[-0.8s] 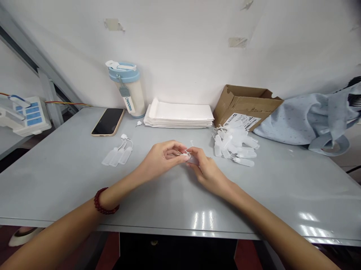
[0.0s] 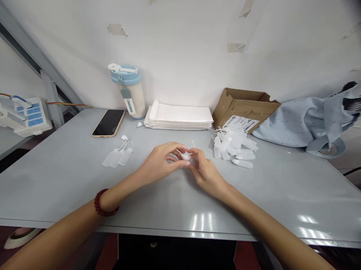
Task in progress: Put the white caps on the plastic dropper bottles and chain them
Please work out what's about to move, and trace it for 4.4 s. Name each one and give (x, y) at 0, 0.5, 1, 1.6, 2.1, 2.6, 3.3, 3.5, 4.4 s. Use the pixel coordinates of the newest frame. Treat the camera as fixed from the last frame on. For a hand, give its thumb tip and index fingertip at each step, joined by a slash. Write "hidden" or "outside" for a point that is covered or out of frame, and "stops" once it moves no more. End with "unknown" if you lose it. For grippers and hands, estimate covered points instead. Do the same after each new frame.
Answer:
translucent plastic dropper bottle: (192, 160) (189, 163) (189, 163) (192, 165) (189, 167) (192, 165) (234, 128) (241, 128) hidden
small white cap: (186, 156) (185, 159) (185, 160) (186, 162) (184, 165) (186, 163) (229, 124) hidden hidden
left hand: (189, 162)/(189, 153) (186, 162)/(187, 165) (187, 161)/(184, 168) (185, 163)/(188, 167) (185, 165)/(181, 172) (186, 163)/(185, 166) (180, 148)/(179, 148) (173, 140)/(172, 141) (119, 137)/(128, 133)
right hand: (189, 165)/(187, 153) (190, 167)/(184, 157) (190, 166)/(182, 158) (187, 170)/(182, 153) (184, 173)/(178, 152) (186, 171)/(184, 144) (232, 129)/(230, 121) (239, 126)/(238, 122) (227, 133)/(225, 130)

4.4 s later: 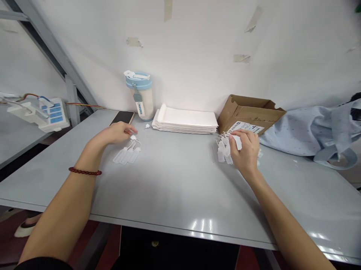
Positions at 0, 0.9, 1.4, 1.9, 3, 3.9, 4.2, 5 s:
translucent plastic dropper bottle: (134, 155) (134, 155) (135, 155) (186, 152) (194, 159) stops
small white cap: (133, 137) (128, 126) (126, 122) (148, 126) (189, 153) stops
left hand: (128, 137)/(136, 134) (134, 128)/(136, 130) (134, 123)/(135, 125) (154, 126)/(158, 129) (190, 156)/(187, 154) (190, 158)/(188, 155) (189, 155)/(187, 161) (189, 157)/(190, 158)
right hand: (231, 137)/(229, 134) (123, 166)/(138, 146) (129, 164)/(139, 150) (187, 163)/(183, 144) (192, 164)/(188, 153) (191, 164)/(189, 155) (192, 165)/(188, 156) (191, 165)/(192, 154)

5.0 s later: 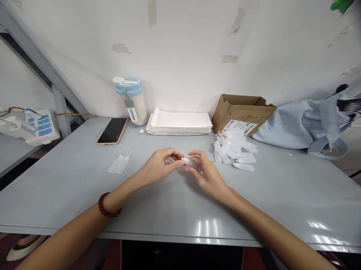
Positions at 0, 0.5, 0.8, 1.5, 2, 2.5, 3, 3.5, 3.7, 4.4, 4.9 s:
translucent plastic dropper bottle: (192, 164) (190, 168) (191, 172) (188, 166) (195, 171) (219, 141) hidden hidden hidden hidden hidden
small white cap: (186, 160) (186, 164) (187, 170) (184, 164) (188, 167) (212, 136) hidden hidden hidden hidden hidden
translucent plastic dropper bottle: (122, 165) (122, 165) (122, 165) (122, 165) (122, 165) (122, 165) (122, 165) (122, 165) (122, 165) (122, 165) (136, 162)
small white cap: (142, 131) (142, 131) (142, 131) (142, 131) (142, 131) (142, 131) hidden hidden hidden (131, 128) (133, 128)
left hand: (186, 161)/(187, 161) (188, 167)/(182, 176) (189, 171)/(185, 178) (186, 162)/(181, 171) (189, 167)/(185, 175) (157, 138)/(157, 143) (140, 137)/(146, 133) (141, 137)/(142, 138) (138, 136)/(137, 136) (133, 129)/(132, 128) (136, 129)/(134, 128)
right hand: (188, 168)/(188, 157) (188, 174)/(183, 163) (187, 171)/(185, 164) (187, 169)/(184, 167) (188, 162)/(194, 174) (215, 139)/(216, 137) (227, 139)/(225, 134) (206, 150)/(202, 149) (171, 165)/(171, 161) (115, 176)/(129, 159) (131, 169)/(138, 154)

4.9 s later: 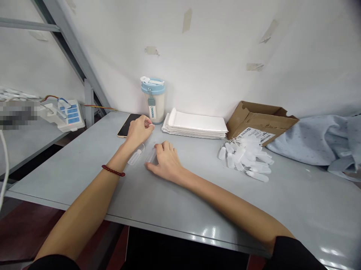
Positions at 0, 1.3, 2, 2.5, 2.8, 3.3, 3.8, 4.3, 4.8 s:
translucent plastic dropper bottle: (152, 157) (209, 167) (205, 170) (207, 170) (206, 169) (208, 173) (205, 173) (208, 174) (210, 178)
small white cap: (152, 125) (210, 162) (208, 166) (209, 167) (208, 165) (208, 169) (207, 170) (210, 170) (212, 175)
left hand: (154, 126)/(152, 125) (207, 164)/(205, 163) (205, 168)/(204, 170) (205, 169)/(207, 169) (204, 165)/(199, 173) (202, 171)/(205, 174) (204, 168)/(198, 176) (206, 167)/(199, 178) (205, 173)/(198, 186)
right hand: (147, 163)/(154, 149) (209, 176)/(203, 160) (205, 175)/(198, 165) (204, 173)/(203, 163) (206, 174)/(202, 163) (205, 175)/(202, 166) (205, 178)/(200, 166) (205, 178)/(204, 160) (205, 178)/(204, 164)

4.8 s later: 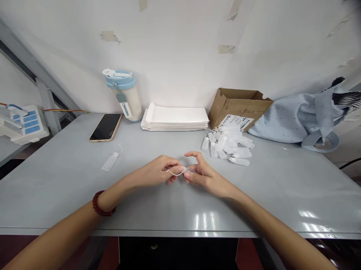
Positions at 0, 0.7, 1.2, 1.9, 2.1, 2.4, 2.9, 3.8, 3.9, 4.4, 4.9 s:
translucent plastic dropper bottle: (191, 172) (226, 134) hidden hidden hidden hidden hidden hidden hidden hidden hidden
small white cap: (184, 170) (221, 130) hidden hidden hidden hidden hidden hidden hidden hidden hidden
translucent plastic dropper bottle: (110, 162) (110, 162) (110, 162) (110, 162) (110, 162) (110, 162) (110, 162) (190, 162) (190, 162) (187, 166) (184, 170)
small white cap: hidden hidden hidden hidden hidden (128, 135) (119, 126) (160, 145) (170, 154) (179, 160) (179, 166)
left hand: (184, 168)/(179, 181) (154, 135)/(152, 138) (135, 128)/(136, 129) (145, 131)/(141, 133) (141, 132)/(137, 135) (130, 134)/(128, 136) (121, 126)/(121, 126) (162, 144)/(161, 146) (172, 152)/(171, 155) (179, 159)/(179, 161) (180, 164)/(179, 169)
right hand: (184, 172)/(184, 159) (222, 138)/(225, 125) (226, 138)/(221, 129) (215, 143)/(211, 137) (211, 146)/(207, 140) (192, 156)/(188, 151) (96, 177)/(118, 153) (186, 168)/(190, 152) (187, 166)/(187, 152) (186, 170)/(178, 160) (186, 174)/(182, 174)

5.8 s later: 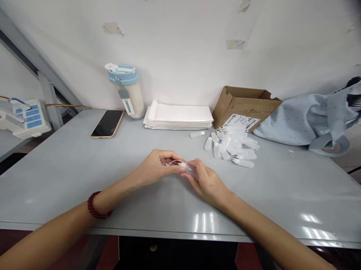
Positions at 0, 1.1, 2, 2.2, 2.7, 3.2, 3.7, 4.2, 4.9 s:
translucent plastic dropper bottle: (190, 170) (192, 173) (194, 170) (195, 168) (199, 165) (200, 167) (200, 168) (195, 175) (194, 178)
small white cap: (183, 166) (185, 170) (186, 165) (187, 163) (191, 159) (191, 163) (191, 165) (187, 173) (186, 176)
left hand: (186, 169)/(186, 165) (186, 172)/(186, 178) (178, 153)/(182, 153) (175, 150)/(177, 150) (179, 157)/(177, 160) (182, 162)/(181, 166) (182, 164)/(181, 168) (179, 172)/(177, 177) (177, 176)/(176, 182)
right hand: (184, 173)/(186, 166) (187, 174)/(187, 165) (190, 164)/(190, 168) (191, 162)/(189, 167) (198, 154)/(198, 169) (196, 156)/(203, 173) (195, 156)/(204, 174) (191, 163)/(204, 177) (188, 166)/(200, 180)

